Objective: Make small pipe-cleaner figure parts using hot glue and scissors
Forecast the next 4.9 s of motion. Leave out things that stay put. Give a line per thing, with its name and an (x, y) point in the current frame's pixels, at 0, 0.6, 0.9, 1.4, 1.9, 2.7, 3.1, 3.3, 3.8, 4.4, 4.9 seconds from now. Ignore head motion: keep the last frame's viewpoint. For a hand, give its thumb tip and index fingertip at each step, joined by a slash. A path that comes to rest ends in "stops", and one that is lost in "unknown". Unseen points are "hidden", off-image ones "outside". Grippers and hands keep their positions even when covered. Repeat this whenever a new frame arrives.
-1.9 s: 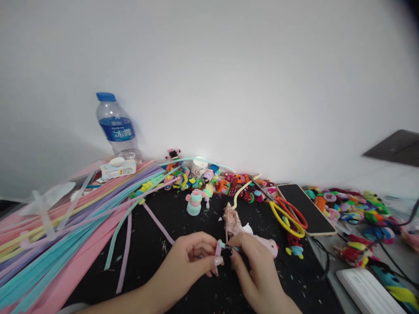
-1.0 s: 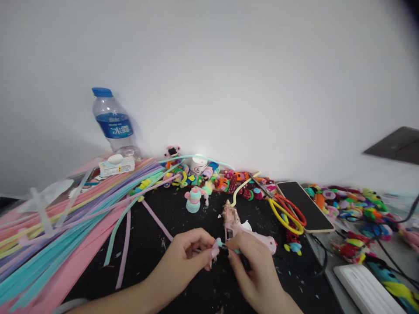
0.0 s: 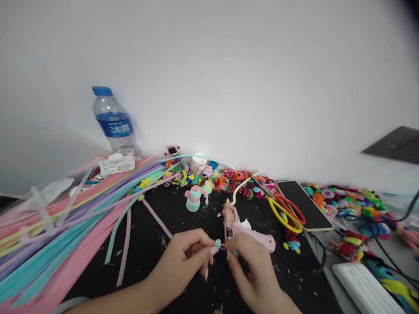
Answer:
teal pipe cleaner with lilac tip: (220, 245) (221, 247) (239, 258) (239, 258) (216, 240) (233, 264) (236, 269) (234, 270) (231, 270) (227, 263) (226, 263)
lilac pipe cleaner: (158, 220) (158, 220) (193, 209) (215, 222) stops
red and yellow handled scissors: (276, 203) (276, 203) (276, 203) (276, 203) (276, 203) (276, 203) (275, 201) (277, 199) (269, 224) (247, 236) (243, 239)
left hand: (218, 246)/(213, 258) (217, 246)/(216, 255) (212, 235)/(211, 244) (211, 233)/(211, 241) (214, 243)/(215, 249) (210, 233)/(210, 239) (210, 236)/(212, 245) (210, 237)/(211, 244) (205, 232)/(207, 238) (200, 225)/(203, 230) (199, 225)/(198, 238)
right hand: (231, 250)/(225, 259) (226, 255)/(221, 261) (273, 212)/(270, 203) (254, 233)/(248, 235) (222, 246)/(221, 267) (298, 205)/(288, 198) (281, 210)/(279, 198) (286, 207)/(286, 197) (269, 228)/(272, 223) (256, 248)/(252, 236) (252, 251)/(252, 243)

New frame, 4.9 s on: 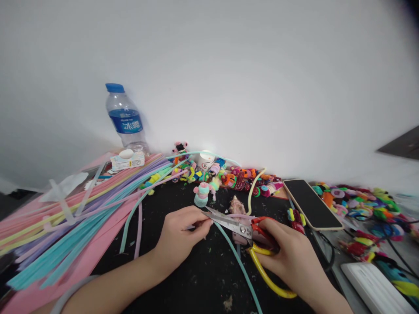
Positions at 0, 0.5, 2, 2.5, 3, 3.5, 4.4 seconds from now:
teal pipe cleaner with lilac tip: (236, 257) (237, 258) (238, 260) (239, 260) (243, 267) (227, 241) (228, 240)
red and yellow handled scissors: (252, 235) (252, 235) (253, 240) (285, 210) (280, 199) (287, 207) (287, 207)
left hand: (209, 220)/(208, 232) (208, 219)/(208, 231) (209, 221)/(209, 231) (214, 221)/(214, 226) (219, 226)/(219, 234) (224, 231)/(223, 235) (227, 237)/(226, 247)
right hand: (261, 247)/(261, 240) (259, 246)/(262, 242) (262, 251)/(260, 247) (282, 217)/(288, 209) (287, 206)/(292, 196) (232, 247)/(224, 251) (238, 245)/(234, 258)

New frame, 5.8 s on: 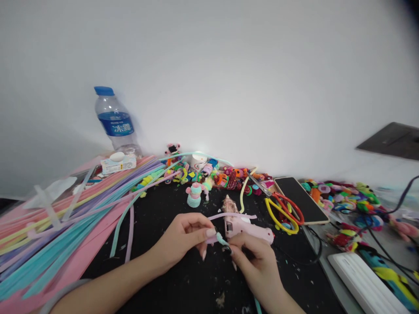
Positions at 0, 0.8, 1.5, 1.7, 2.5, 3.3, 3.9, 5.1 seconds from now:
left hand: (217, 231)/(214, 235) (212, 233)/(220, 232) (223, 240)/(220, 248) (219, 235)/(219, 239) (214, 240)/(217, 241) (214, 239)/(218, 246) (218, 250)/(217, 251) (221, 242)/(210, 251)
right hand: (230, 243)/(232, 260) (228, 243)/(228, 259) (224, 244)/(223, 257) (227, 240)/(225, 253) (227, 246)/(225, 256) (227, 248)/(224, 258) (225, 249)/(228, 266) (225, 252)/(219, 263)

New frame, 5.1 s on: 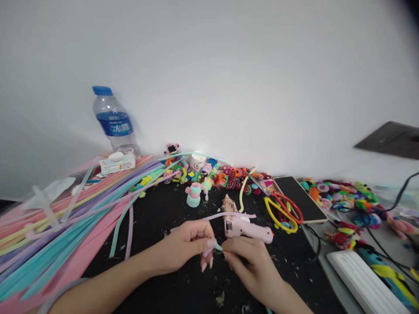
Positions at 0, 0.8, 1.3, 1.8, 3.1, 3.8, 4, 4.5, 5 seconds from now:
teal pipe cleaner with lilac tip: (217, 246) (217, 261) (249, 266) (226, 259) (271, 214) (262, 216) (265, 215) stops
left hand: (221, 241)/(210, 250) (215, 244)/(217, 262) (210, 236)/(200, 254) (201, 249)/(197, 265) (221, 244)/(221, 261) (222, 252)/(223, 266) (223, 255)/(220, 271) (221, 250)/(219, 266) (221, 248)/(210, 266)
right hand: (224, 252)/(219, 262) (226, 261)/(223, 276) (257, 231)/(252, 235) unknown

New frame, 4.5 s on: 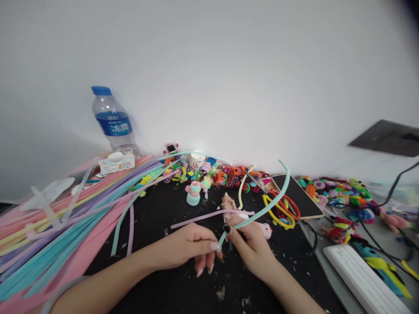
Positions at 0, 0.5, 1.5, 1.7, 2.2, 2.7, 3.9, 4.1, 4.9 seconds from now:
teal pipe cleaner with lilac tip: (263, 212) (266, 211) (253, 215) (260, 213) (270, 218) (278, 225) (236, 203) (222, 195) (202, 188)
left hand: (221, 245)/(219, 261) (221, 244)/(210, 261) (227, 264)/(212, 283) (225, 247)/(223, 263) (221, 242)/(220, 255) (221, 239)/(217, 253) (222, 241)/(224, 250) (222, 234)/(220, 237) (221, 235)/(220, 233)
right hand: (227, 227)/(231, 243) (226, 228)/(229, 244) (218, 236)/(224, 257) (225, 226)/(226, 243) (229, 226)/(226, 237) (229, 226)/(224, 236) (236, 218)/(229, 218) (250, 215)/(242, 204) (251, 216)/(246, 218)

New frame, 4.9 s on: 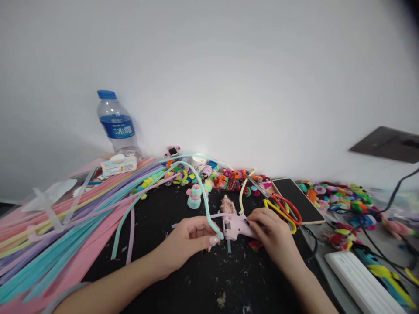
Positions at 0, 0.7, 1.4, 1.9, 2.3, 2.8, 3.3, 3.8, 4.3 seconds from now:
teal pipe cleaner with lilac tip: (204, 192) (201, 190) (203, 189) (204, 189) (204, 188) (198, 181) (199, 178) stops
lilac pipe cleaner: (218, 215) (258, 189) (244, 188) (257, 186) (256, 193) stops
short pale yellow pipe cleaner: (242, 188) (242, 188) (242, 188) (252, 187) (242, 189) stops
left hand: (223, 240)/(221, 238) (216, 231)/(216, 229) (216, 231)/(217, 225) (214, 231)/(216, 225) (215, 232)/(217, 226) (211, 224)/(210, 216) (207, 219)/(206, 211) stops
right hand: (252, 221)/(248, 223) (282, 209)/(281, 197) (247, 223)/(243, 204) (261, 208)/(262, 203) (252, 228)/(242, 216) (252, 237)/(243, 214) (246, 237)/(241, 234) (243, 240)/(245, 245) (246, 239)/(245, 244)

